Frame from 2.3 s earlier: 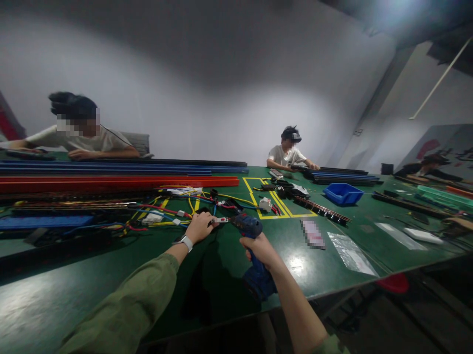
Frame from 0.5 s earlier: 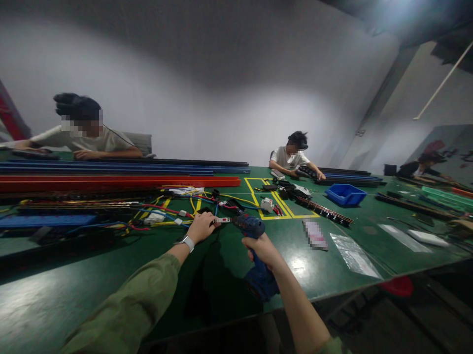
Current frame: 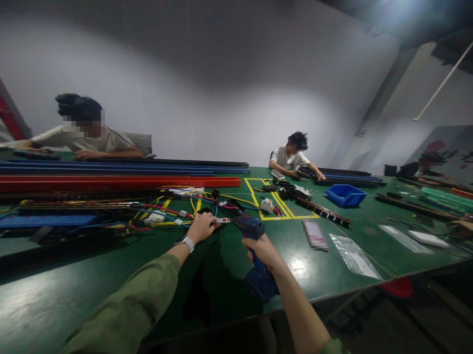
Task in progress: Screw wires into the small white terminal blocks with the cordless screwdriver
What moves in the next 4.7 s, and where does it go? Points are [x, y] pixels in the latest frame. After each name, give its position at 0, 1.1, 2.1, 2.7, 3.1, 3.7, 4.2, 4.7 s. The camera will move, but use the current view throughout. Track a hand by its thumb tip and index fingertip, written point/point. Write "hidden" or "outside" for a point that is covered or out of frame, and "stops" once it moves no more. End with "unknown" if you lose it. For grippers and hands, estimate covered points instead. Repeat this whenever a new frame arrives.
blue cordless screwdriver: [257, 251] hidden [279, 227] stops
left hand: [219, 223]/[219, 222] [218, 223]/[218, 222] [218, 223]/[218, 221] [216, 223]/[216, 222] [215, 223]/[216, 222] [220, 227]/[220, 223] [221, 225]/[224, 219] [224, 224]/[229, 220]

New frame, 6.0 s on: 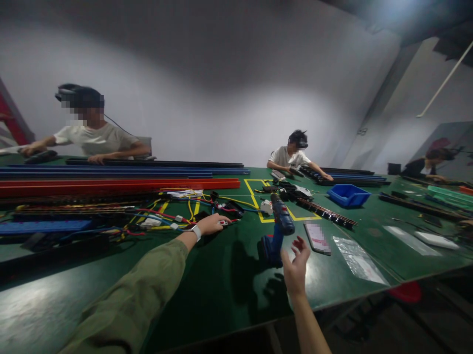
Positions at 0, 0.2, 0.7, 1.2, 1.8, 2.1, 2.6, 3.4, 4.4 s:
blue cordless screwdriver: [279, 231] [279, 232] [275, 238] [263, 259] [258, 253] stops
right hand: [284, 248]/[297, 238] [272, 236]/[282, 223] [264, 228]/[265, 230] [250, 249]/[250, 245] [245, 246]/[245, 241] stops

